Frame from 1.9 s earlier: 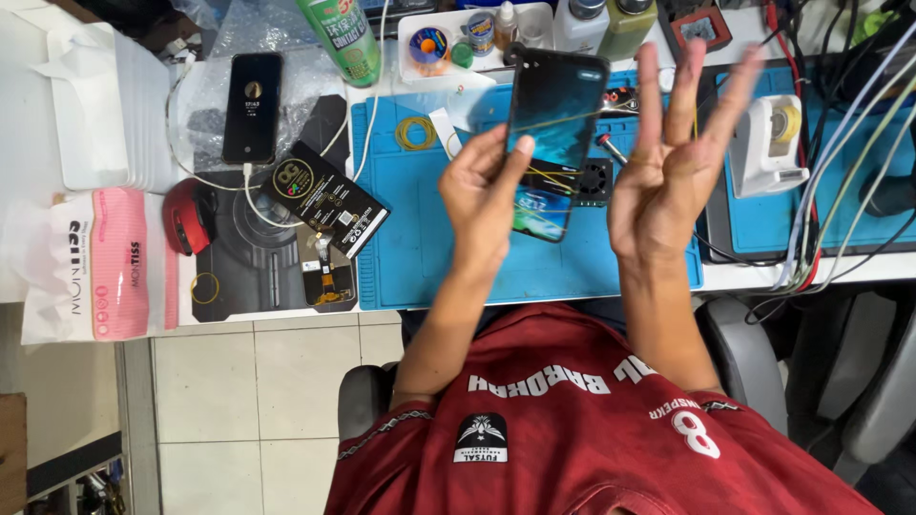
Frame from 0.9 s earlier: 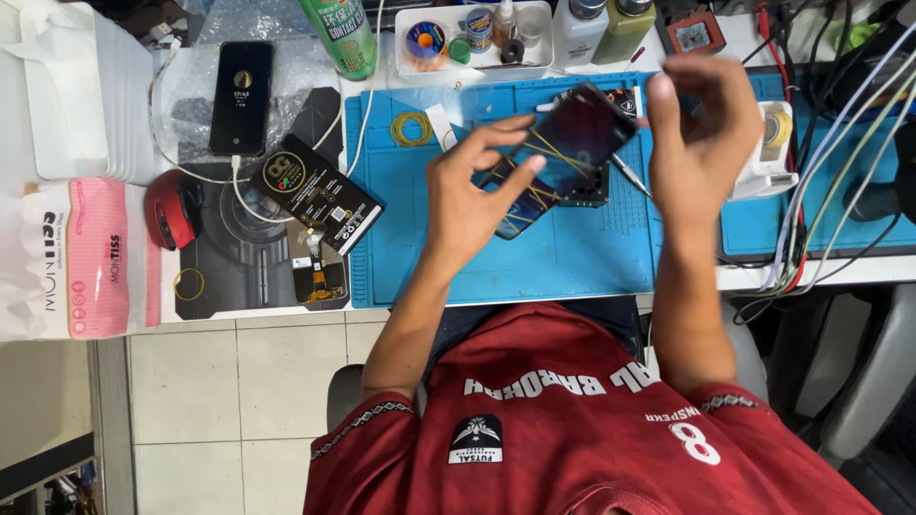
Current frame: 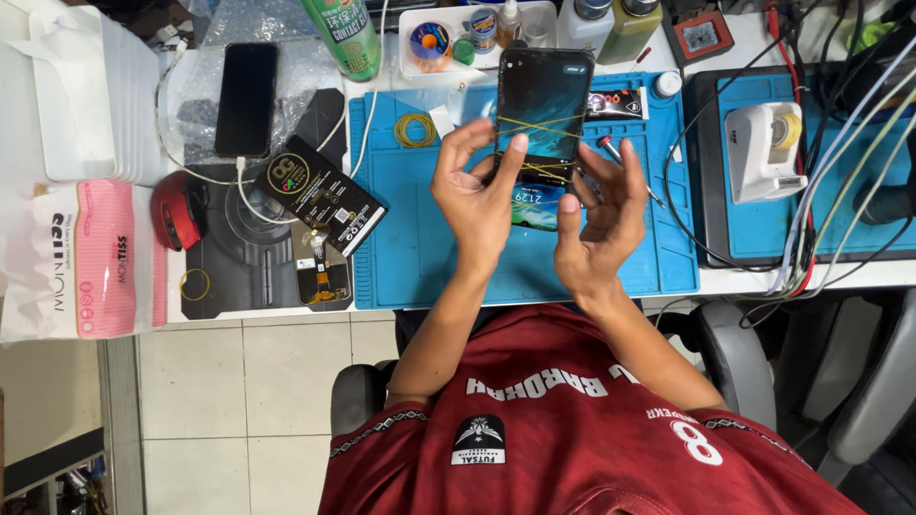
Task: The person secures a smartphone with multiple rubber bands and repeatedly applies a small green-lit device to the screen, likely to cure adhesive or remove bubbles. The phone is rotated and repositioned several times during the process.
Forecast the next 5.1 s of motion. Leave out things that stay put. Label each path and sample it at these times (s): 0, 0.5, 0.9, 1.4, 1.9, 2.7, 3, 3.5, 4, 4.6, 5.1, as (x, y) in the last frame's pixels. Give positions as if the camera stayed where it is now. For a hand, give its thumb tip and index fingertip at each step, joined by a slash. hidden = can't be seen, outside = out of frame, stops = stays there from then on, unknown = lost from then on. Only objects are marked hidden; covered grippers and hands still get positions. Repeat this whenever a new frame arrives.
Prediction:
smartphone with pale green back: (540, 139) (548, 144) (541, 145) (539, 147) (541, 147) (535, 151) (532, 149) (356, 131) (359, 166) (466, 181) (471, 193)
left hand: (518, 144)/(491, 125) (528, 147)/(506, 108) (523, 146)/(505, 111) (523, 146)/(500, 111) (525, 151)/(500, 116) (520, 155)/(495, 127) (517, 155)/(493, 127) (300, 157)/(327, 118) (309, 161)/(365, 125) (422, 151)/(478, 153) (434, 157)/(496, 172)
right hand: (565, 189)/(633, 141) (561, 194)/(637, 139) (560, 194)/(636, 141) (560, 188)/(635, 131) (560, 177)/(634, 117) (561, 187)/(653, 131) (563, 191)/(654, 134) (443, 126)/(432, 114) (450, 138)/(432, 130) (449, 132)/(440, 131) (447, 138)/(427, 107)

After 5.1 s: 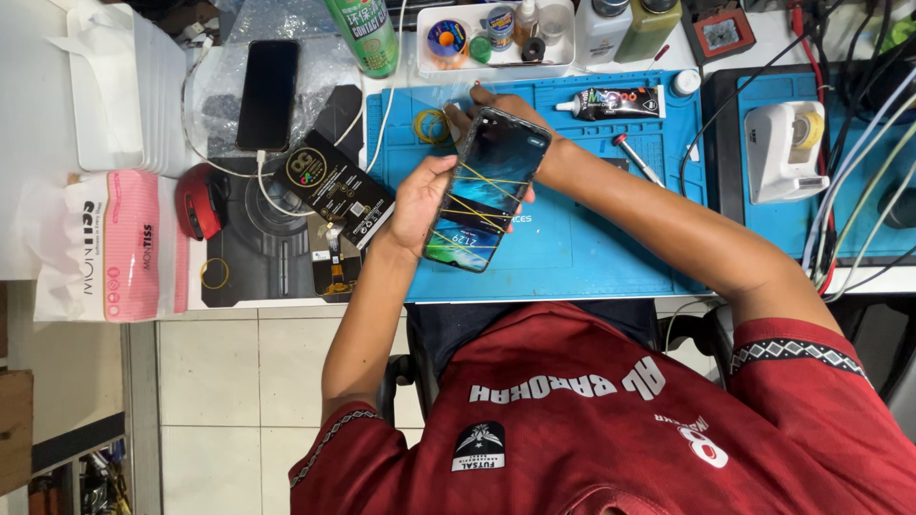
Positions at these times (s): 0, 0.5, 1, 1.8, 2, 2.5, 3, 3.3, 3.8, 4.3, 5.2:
smartphone with pale green back: (487, 189) (501, 220) (507, 220) (487, 199) (527, 215) (559, 208) (540, 220) (534, 226) (519, 216) (511, 220) (461, 189)
yellow rubber band: hidden (576, 102) (566, 187) (558, 187) (619, 197) (625, 145) (578, 184) (564, 204) hidden hidden hidden
left hand: (450, 152)/(512, 169) (500, 178)/(536, 213) (537, 175)/(537, 218) (449, 146)/(529, 163) (485, 163)/(575, 179) (506, 174)/(593, 168) (541, 211)/(555, 200) (547, 184)/(571, 227) (543, 156)/(560, 220) (527, 169)/(555, 214) (412, 162)/(463, 144)
right hand: (464, 136)/(446, 104) (563, 90)/(551, 51) (569, 219)/(560, 69) (639, 200)/(622, 110) (691, 168)/(712, 69) (636, 155)/(785, 62) (585, 168)/(578, 155) (606, 142)/(592, 136) (581, 248)/(544, 161) (589, 236)/(555, 144) (459, 151)/(460, 143)

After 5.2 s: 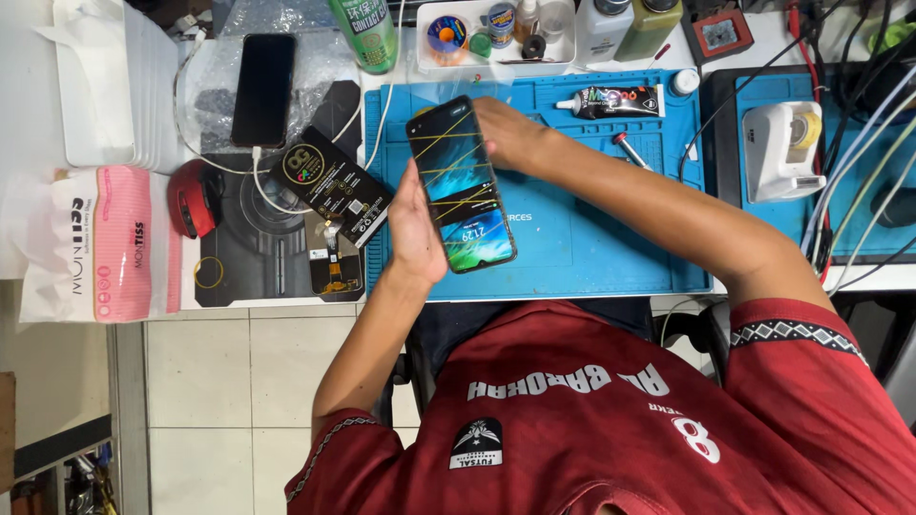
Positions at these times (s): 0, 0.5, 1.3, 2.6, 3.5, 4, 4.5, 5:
smartphone with pale green back: (461, 183) (498, 171) (531, 173) (572, 188) (557, 133) (528, 124) (535, 151) (522, 160)
yellow rubber band: hidden hidden (614, 76) (624, 119) (570, 129) (538, 119) (547, 150) (525, 159)
left hand: (411, 156)/(462, 138) (441, 147)/(499, 124) (492, 179)/(550, 147) (565, 179)/(565, 150) (548, 130)/(525, 101) (516, 126)/(499, 92) (474, 82)/(548, 60) (462, 92)/(528, 67)
right hand: (458, 145)/(458, 136) (475, 117)/(458, 85) (613, 79)/(615, 27) (606, 118)/(619, 51) (564, 208)/(602, 103) (556, 221)/(582, 152) (546, 248)/(577, 162) (525, 259)/(570, 148)

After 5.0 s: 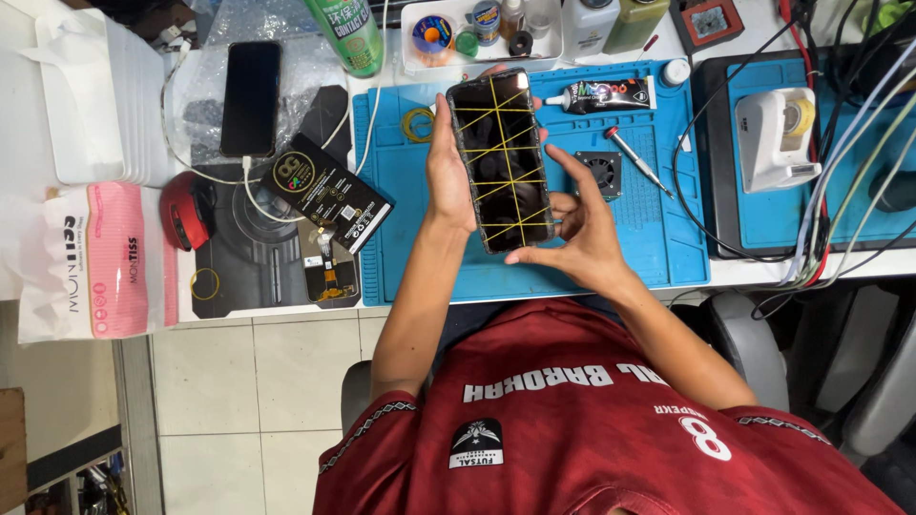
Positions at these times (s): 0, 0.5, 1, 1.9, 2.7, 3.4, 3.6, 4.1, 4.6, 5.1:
smartphone with pale green back: (502, 160) (353, 153) (384, 143) (464, 166) (538, 189) (544, 187) (535, 179) (528, 167) (502, 157) (396, 154)
yellow rubber band: (505, 159) (353, 152) (388, 141) (465, 165) hidden hidden hidden hidden hidden hidden
yellow rubber band: hidden hidden hidden hidden (572, 114) (564, 133) (550, 147) (548, 158) (520, 148) hidden
left hand: (438, 94)/(503, 66) (282, 142)/(315, 87) (309, 122)/(350, 72) (423, 116)/(460, 98) (555, 152)/(543, 111) (538, 139)/(534, 127) (519, 130)/(518, 119) (509, 116)/(508, 102) (465, 110)/(466, 103) (331, 149)/(368, 87)
right hand: (511, 259)/(550, 145) (445, 142)/(436, 139) (428, 137)/(429, 132) (491, 98)/(491, 89) (564, 123)/(569, 75) (551, 151)/(575, 66) (550, 196)/(577, 107) (555, 224)/(574, 156) (554, 229)/(591, 184) (506, 142)/(500, 115)

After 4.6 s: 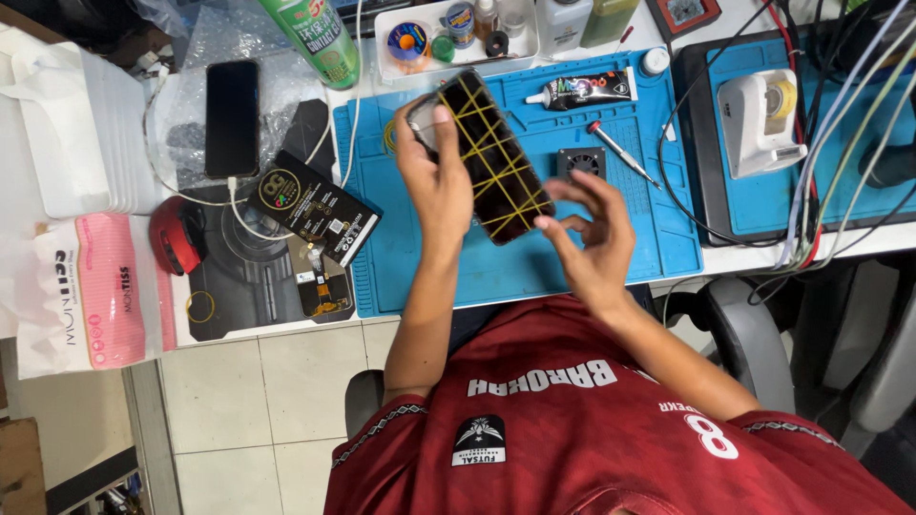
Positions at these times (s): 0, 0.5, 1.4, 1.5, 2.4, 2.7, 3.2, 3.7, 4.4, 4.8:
smartphone with pale green back: (482, 156) (375, 160) (446, 159) (462, 156) (477, 158) (498, 155) (528, 164) (526, 158) (486, 135) (471, 164)
yellow rubber band: hidden hidden hidden hidden hidden (627, 23) (572, 103) (556, 128) hidden hidden
left hand: (441, 112)/(442, 105) (310, 160)/(342, 95) (421, 146)/(432, 139) (448, 143)/(445, 135) (473, 144)/(461, 132) (496, 141)/(485, 131) (531, 153)/(518, 138) (526, 148)/(512, 132) (466, 127)/(460, 114) (431, 147)/(473, 105)
right hand: (540, 225)/(573, 177) (485, 142)/(478, 115) (437, 89)/(419, 58) (456, 85)/(438, 58) (569, 16)/outside (639, 27)/outside (547, 139)/(576, 31) (535, 179)/(551, 73) (578, 186)/(649, 132) (525, 234)/(550, 207)

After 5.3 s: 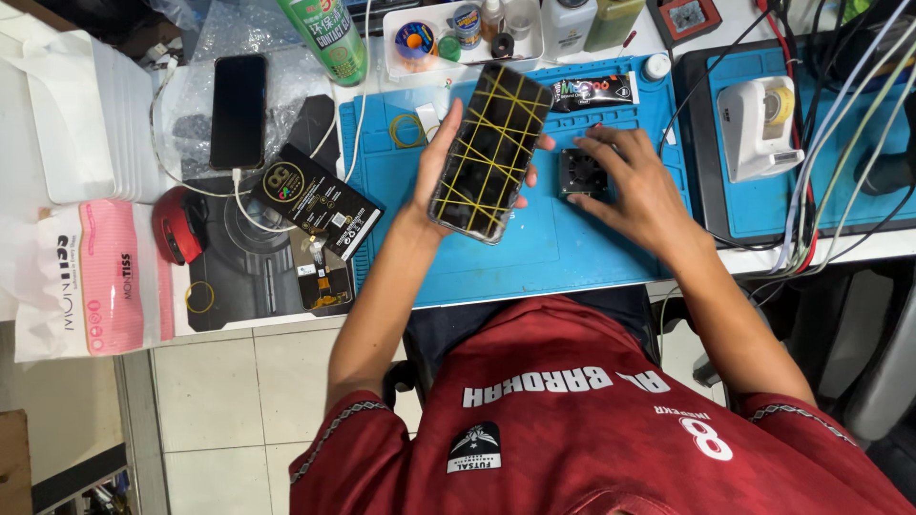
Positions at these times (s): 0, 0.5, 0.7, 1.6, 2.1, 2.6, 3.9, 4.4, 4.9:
smartphone with pale green back: (491, 150) (493, 120) (503, 140) (510, 136) (510, 156) (526, 201) (523, 194) stops
small black fan lamp with green light: (582, 173) (638, 88) (635, 71) (572, 90) (566, 121) (570, 112) (510, 155) (509, 164) (501, 166)
black phone with white charging cable: (239, 112) (239, 112) (239, 112) (239, 112) (239, 112) (239, 112) hidden (241, 91) (242, 113)
left hand: (456, 97)/(537, 107) (462, 90)/(531, 87) (477, 108)/(536, 98) (483, 105)/(546, 117) (495, 120)/(545, 133) (528, 177)/(548, 151) unknown
right hand: (575, 201)/(581, 141) (638, 130)/(662, 35) (638, 118)/outside (560, 132)/(650, 36) (544, 156)/(622, 78) (556, 134)/(601, 54) (515, 186)/(505, 97) (519, 198)/(502, 107) (510, 199)/(495, 111)

